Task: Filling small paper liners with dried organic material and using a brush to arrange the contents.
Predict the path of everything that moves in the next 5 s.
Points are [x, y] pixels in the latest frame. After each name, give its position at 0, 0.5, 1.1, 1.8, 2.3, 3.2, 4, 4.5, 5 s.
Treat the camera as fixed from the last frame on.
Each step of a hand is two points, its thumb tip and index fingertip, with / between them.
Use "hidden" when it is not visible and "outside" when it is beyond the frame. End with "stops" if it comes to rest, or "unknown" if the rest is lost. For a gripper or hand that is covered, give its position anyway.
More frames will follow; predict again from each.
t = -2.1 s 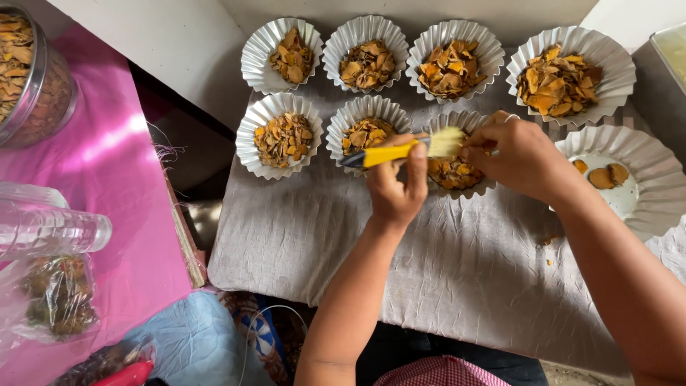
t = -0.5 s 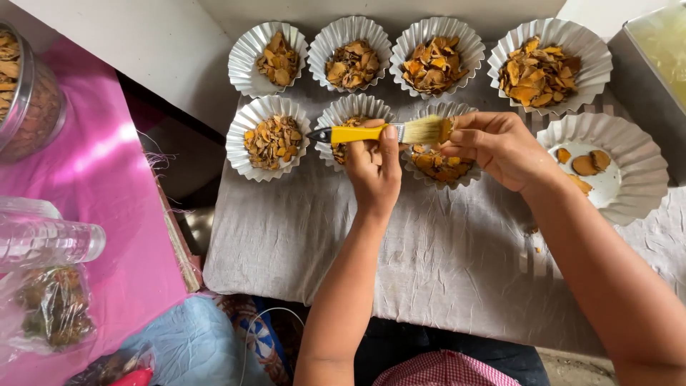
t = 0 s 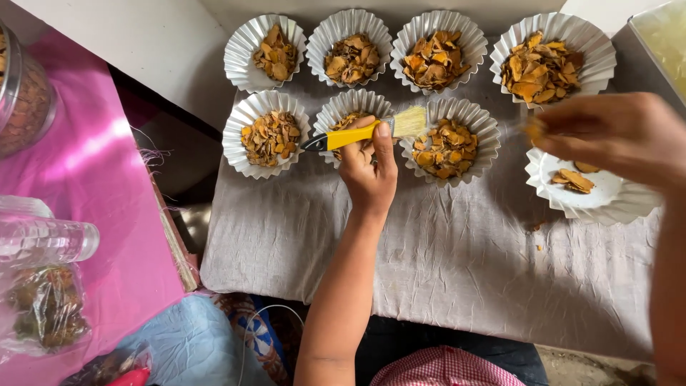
yellow-handled brush: [362, 133] [362, 137] [387, 138] [374, 137] [382, 138] [371, 133] [383, 135] [376, 132] [376, 132]
left hand: [385, 133]/[373, 120] [382, 136]/[369, 124] [406, 140]/[398, 126] [396, 132]/[385, 120] [402, 139]/[394, 126] [393, 133]/[382, 120] [401, 137]/[392, 125] [397, 134]/[386, 122] [396, 128]/[384, 117]
right hand: [541, 146]/[534, 119] [432, 157]/[425, 147] [464, 133]/[460, 134] [463, 147]/[461, 150] [453, 129]/[449, 127] [455, 154]/[445, 127] [501, 137]/[500, 131] [528, 143]/[522, 133] [434, 143]/[440, 135]

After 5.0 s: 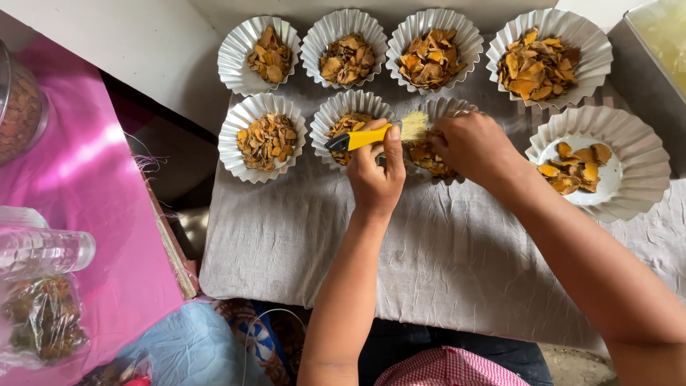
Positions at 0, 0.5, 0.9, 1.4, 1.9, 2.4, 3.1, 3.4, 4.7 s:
yellow-handled brush: [376, 135] [371, 137] [376, 136] [375, 136] [377, 138] [389, 141] [378, 137] [378, 138] [382, 133]
left hand: [396, 131]/[384, 120] [393, 134]/[383, 123] [398, 138]/[389, 126] [398, 138]/[387, 125] [400, 136]/[389, 126] [412, 139]/[400, 129] [400, 137]/[390, 126] [400, 135]/[388, 125] [404, 134]/[395, 122]
right hand: [434, 144]/[440, 136] [448, 141]/[449, 129] [563, 143]/[552, 133] [463, 163]/[459, 141] [455, 140]/[453, 136] [456, 127]/[452, 125] [480, 154]/[482, 130] [430, 165]/[436, 149] [585, 180]/[589, 161]

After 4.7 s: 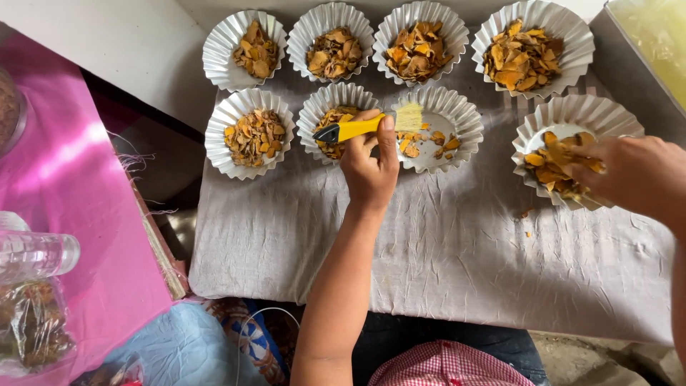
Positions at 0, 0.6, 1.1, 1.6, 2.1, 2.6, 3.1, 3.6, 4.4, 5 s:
yellow-handled brush: [367, 125] [378, 123] [366, 123] [361, 122] [364, 130] [370, 125] [380, 129] [382, 128] [375, 127] [374, 128]
right hand: [567, 167]/[571, 149] [442, 152]/[442, 148] [420, 158]/[413, 140] [417, 152]/[415, 140] [442, 111]/[439, 107] [567, 153]/[571, 135] [450, 169]/[447, 154] [423, 175]/[428, 176] [445, 149]/[443, 143] [416, 167]/[418, 153]

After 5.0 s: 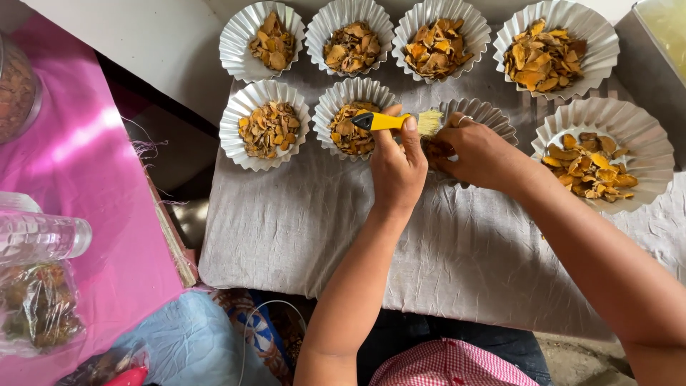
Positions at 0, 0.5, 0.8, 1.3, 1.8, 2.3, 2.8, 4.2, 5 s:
yellow-handled brush: [394, 121] [391, 120] [375, 128] [390, 121] [396, 122] [397, 123] [396, 123] [382, 128] [396, 123]
pinch of dried orange slices: hidden [447, 145] [453, 130] [522, 115] hidden hidden hidden hidden hidden
left hand: [408, 121]/[395, 106] [409, 121]/[395, 107] [394, 128]/[383, 112] [410, 125]/[401, 113] [416, 127]/[409, 114] [414, 124]/[405, 110] [411, 121]/[400, 109] [403, 128]/[394, 114] [416, 128]/[408, 115]
right hand: [433, 164]/[435, 149] [436, 155]/[436, 149] [455, 140]/[454, 128] [524, 117]/[518, 116] [600, 153]/[614, 153] [462, 176]/[455, 158] [450, 168]/[452, 152] [458, 138]/[459, 129] [611, 139]/[613, 149]

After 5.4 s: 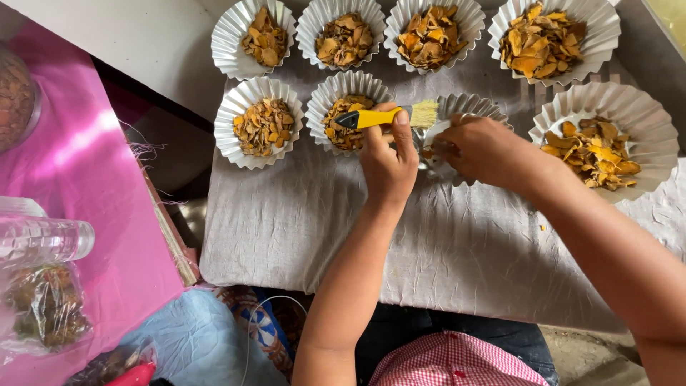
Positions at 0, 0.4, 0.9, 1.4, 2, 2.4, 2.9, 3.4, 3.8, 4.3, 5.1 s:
yellow-handled brush: [385, 117] [384, 116] [385, 116] [386, 124] [384, 118] [381, 117] [378, 117] [373, 121] [332, 121] [346, 88] [350, 90]
small fluted metal cup: [463, 138] [463, 138] [463, 138] [463, 138] [463, 138] [463, 138] [463, 138] [463, 138] [463, 138] [463, 138] [458, 162]
left hand: [402, 117]/[392, 106] [402, 115]/[391, 102] [402, 116]/[392, 104] [405, 128]/[402, 114] [404, 122]/[398, 108] [400, 121]/[394, 109] [397, 117]/[389, 107] [393, 122]/[387, 109] [350, 117]/[339, 104] [310, 112]/[358, 65] [439, 202]/[443, 201]
right hand: [445, 160]/[442, 152] [428, 154]/[427, 154] [426, 159]/[428, 155] [464, 131]/[463, 122] [595, 140]/[619, 150] [446, 162]/[423, 152] [439, 152]/[440, 149] [529, 142]/[530, 133] [572, 157]/[568, 140] [595, 213]/[592, 183] [613, 204]/[612, 190]

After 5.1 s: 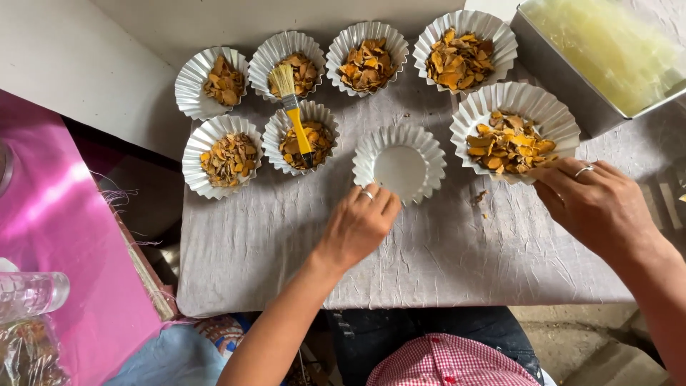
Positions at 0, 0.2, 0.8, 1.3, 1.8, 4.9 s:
small fluted metal cup: [399, 165] [452, 212] [623, 202] stops
large fluted metal cup: [514, 132] [525, 117] [501, 151] [408, 150] [407, 147] [399, 150]
left hand: [390, 203]/[393, 201] [433, 252]/[443, 248] [477, 227]/[484, 210] [401, 194]/[395, 188] [394, 194]/[391, 182] [399, 296]/[386, 276]
right hand: [535, 185]/[531, 173] [552, 170]/[548, 162] [529, 212]/[524, 196] [490, 227]/[489, 208] [495, 215]/[491, 222] unknown

